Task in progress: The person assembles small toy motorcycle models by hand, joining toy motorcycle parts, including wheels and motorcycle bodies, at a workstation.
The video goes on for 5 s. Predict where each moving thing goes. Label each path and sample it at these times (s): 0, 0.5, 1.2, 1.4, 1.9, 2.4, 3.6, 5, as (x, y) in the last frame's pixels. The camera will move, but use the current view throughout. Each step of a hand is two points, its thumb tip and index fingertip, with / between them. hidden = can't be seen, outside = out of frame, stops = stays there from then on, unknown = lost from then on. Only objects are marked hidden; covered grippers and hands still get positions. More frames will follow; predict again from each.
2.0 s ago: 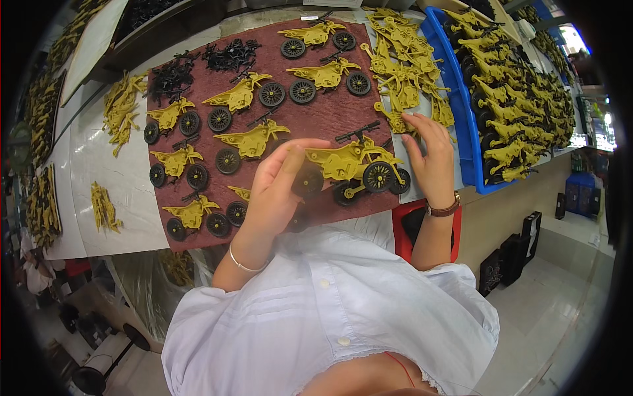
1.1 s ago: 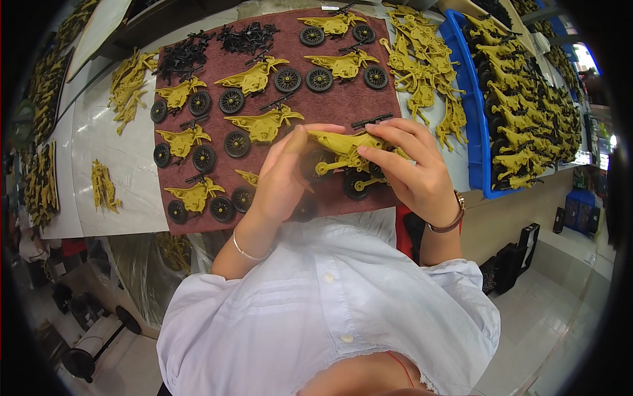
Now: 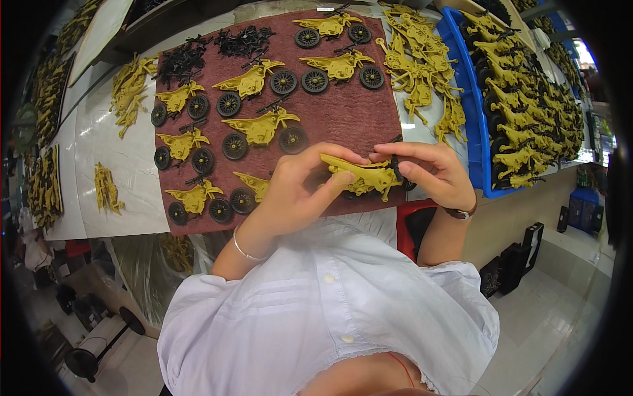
yellow toy motorcycle with black wheels: (368, 173) (367, 174) (363, 170) (363, 169) (362, 167) (369, 145) (368, 147) (348, 168)
yellow plastic motorcycle body half: (367, 178) (367, 179) (363, 173) (363, 173) (360, 171) (367, 147) (366, 149) (348, 168)
left hand: (348, 175)/(356, 158) (348, 179)/(357, 161) (344, 164)/(351, 150) (345, 165)/(352, 151) (346, 169)/(353, 140) (343, 169)/(341, 149) (338, 170)/(340, 154) (350, 186)/(339, 120)
right hand: (397, 173)/(383, 150) (391, 161)/(386, 155) (396, 157)/(388, 138) (386, 172)/(383, 134) (380, 177)/(380, 155) (372, 173)/(381, 140) (365, 169)/(363, 149) (343, 189)/(348, 165)

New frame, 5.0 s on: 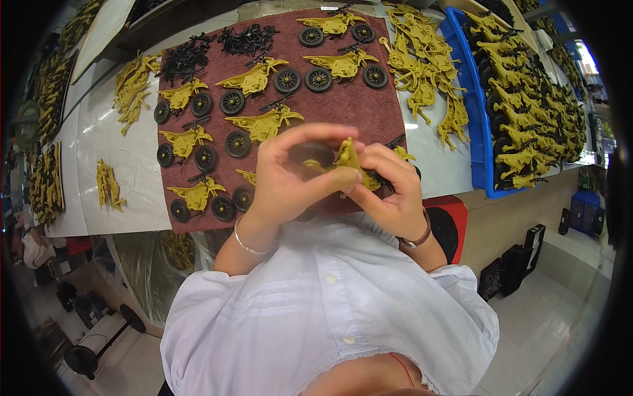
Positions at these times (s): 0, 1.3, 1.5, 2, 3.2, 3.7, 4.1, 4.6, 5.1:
yellow toy motorcycle with black wheels: (351, 166) (354, 155) (340, 145) (343, 137) (359, 105) stops
yellow toy motorcycle with black wheels: (343, 65) (343, 65) (343, 65) (343, 65) (351, 62) (327, 32) (327, 139) (342, 156) (345, 153)
yellow plastic motorcycle body half: (351, 166) (354, 155) (342, 147) (345, 139) (359, 106) stops
yellow plastic motorcycle body half: (454, 120) (454, 120) (454, 120) (458, 121) (449, 134) (442, 131) (434, 130) (343, 165) (343, 155)
left hand: (353, 184)/(343, 118) (353, 161)/(358, 138) (339, 139)/(351, 125) (343, 133)/(355, 116) (331, 55)/(324, 50) (295, 24)/(306, 25) (276, 111)/(313, 119) (282, 118)/(328, 132) (305, 132)/(331, 135)
right hand: (346, 188)/(351, 163) (410, 147)/(431, 101) (437, 125)/(452, 107) (453, 128)/(457, 114) (431, 138)/(450, 119) (436, 149)/(446, 137) (441, 158)/(449, 140) (387, 171)/(372, 154) (383, 170)/(367, 149)

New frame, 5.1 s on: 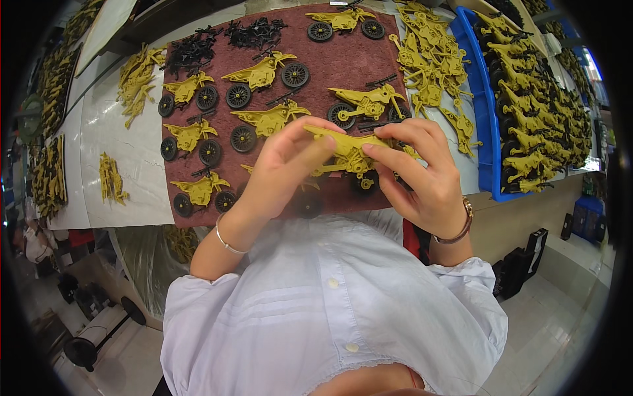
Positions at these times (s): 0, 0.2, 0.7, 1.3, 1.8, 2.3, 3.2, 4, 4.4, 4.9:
yellow toy motorcycle with black wheels: (354, 151) (356, 148) (367, 153) (372, 132) (366, 137) (365, 138) (364, 141) (352, 164) (363, 155) (351, 161)
yellow plastic motorcycle body half: (354, 154) (355, 149) (365, 155) (369, 133) (363, 139) (363, 140) (363, 143) (352, 166) (363, 160) (351, 166)
left hand: (313, 129)/(339, 133) (342, 150)/(344, 129) (345, 158)/(356, 134) (341, 155)/(342, 144) (330, 147)/(331, 145) (337, 154)/(335, 145) (337, 163)/(334, 146) (335, 172)/(332, 147) (333, 164)/(327, 130) (350, 189)/(354, 162)
right hand: (391, 170)/(376, 148) (394, 171)/(382, 146) (382, 173)/(381, 136) (370, 157)/(380, 124) (357, 159)/(369, 133) (357, 160)/(371, 133) (352, 169)/(357, 139) (350, 177)/(347, 148) (377, 172)/(383, 136) (371, 175)/(376, 134)

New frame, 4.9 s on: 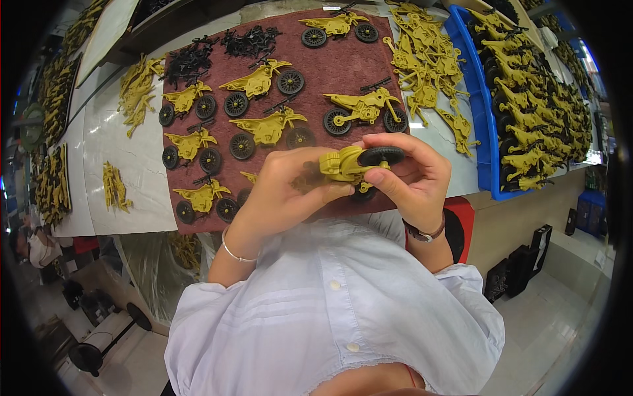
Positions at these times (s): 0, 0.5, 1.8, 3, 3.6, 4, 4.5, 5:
yellow toy motorcycle with black wheels: (346, 165) (325, 147) (346, 60) stops
yellow toy motorcycle with black wheels: (337, 26) (337, 26) (335, 26) (355, 138) (350, 152) (360, 156) (359, 126) (362, 139)
yellow plastic motorcycle body half: (346, 170) (327, 149) (346, 60) stops
yellow plastic motorcycle body half: (459, 128) (459, 128) (451, 146) (359, 140) (350, 155) (359, 160) (358, 129) (361, 141)
left hand: (346, 193)/(350, 166) (327, 157)/(338, 146) (307, 26)/(303, 15) (316, 114)/(327, 115) (333, 151)/(342, 138) (342, 162)/(349, 141) (345, 166)/(342, 142) (337, 169)/(339, 160)
right hand: (366, 178)/(369, 138) (422, 131)/(444, 101) (458, 162)/(464, 150) (389, 152)/(395, 134) (379, 165)/(383, 149) (390, 161)/(382, 135) (394, 146)/(390, 124) (377, 164)/(377, 133)

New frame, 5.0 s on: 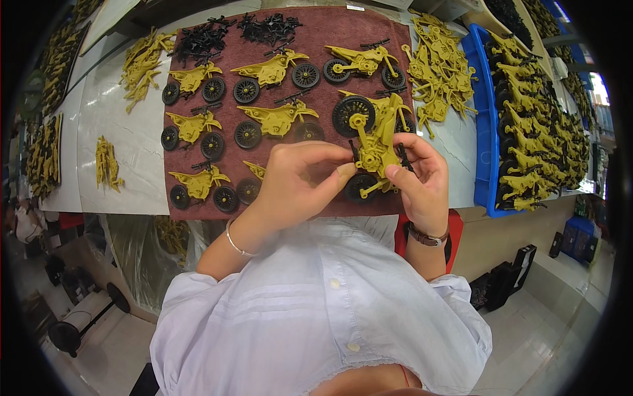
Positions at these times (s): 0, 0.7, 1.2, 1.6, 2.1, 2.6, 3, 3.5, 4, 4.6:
yellow toy motorcycle with black wheels: (378, 145) (376, 145) (372, 148) (371, 147) (370, 156) (368, 165) (351, 174) (362, 174) (356, 166) (347, 158)
yellow plastic motorcycle body half: (376, 147) (374, 147) (370, 150) (370, 149) (370, 157) (368, 167) (351, 175) (361, 178) (355, 171) (349, 162)
left hand: (344, 171)/(348, 161) (345, 174)/(346, 161) (343, 173)/(343, 166) (344, 171)/(345, 164) (351, 170)/(355, 153) (354, 181)/(355, 156) (349, 188)/(354, 158) (342, 187)/(346, 155) (350, 187)/(355, 161) (343, 180)/(351, 153)
right hand: (385, 170)/(388, 139) (371, 169)/(373, 149) (366, 172)/(369, 151) (363, 168)/(367, 149) (357, 177)/(368, 153) (353, 187)/(361, 163) (346, 192)/(354, 163) (375, 184)/(387, 151) (372, 178)/(393, 132) (354, 190)/(375, 132)

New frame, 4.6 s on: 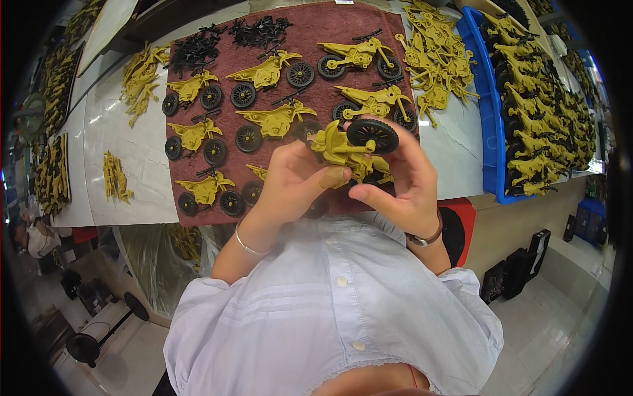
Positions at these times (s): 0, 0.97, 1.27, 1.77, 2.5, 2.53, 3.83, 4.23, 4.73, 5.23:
yellow toy motorcycle with black wheels: (346, 153) (327, 4) (338, 14) stops
yellow toy motorcycle with black wheels: (265, 73) (265, 73) (265, 73) (265, 73) (276, 61) (276, 61) (336, 131) (343, 138) (354, 149) (355, 142)
yellow plastic motorcycle body half: (348, 157) (327, 4) (338, 14) stops
yellow plastic motorcycle body half: hidden hidden hidden hidden (433, 66) (432, 65) (338, 135) (343, 142) (351, 155) (353, 147)
left hand: (345, 176)/(351, 148) (334, 4)/(324, 2) (347, 13)/(332, 3) (279, 42)/(278, 31) (240, 54)/(248, 54) (241, 49)/(251, 52) (279, 117)/(318, 113) (327, 142)/(333, 125) (334, 157)/(343, 137) (328, 144)/(332, 123)
right hand: (356, 185)/(373, 125) (521, 275)/(559, 290) (511, 289)/(536, 286) (432, 90)/(437, 77) (429, 71)/(439, 71) (429, 71)/(439, 71) (376, 146)/(373, 126) (375, 154)/(372, 134) (375, 173)/(370, 133) (374, 156)/(376, 119)

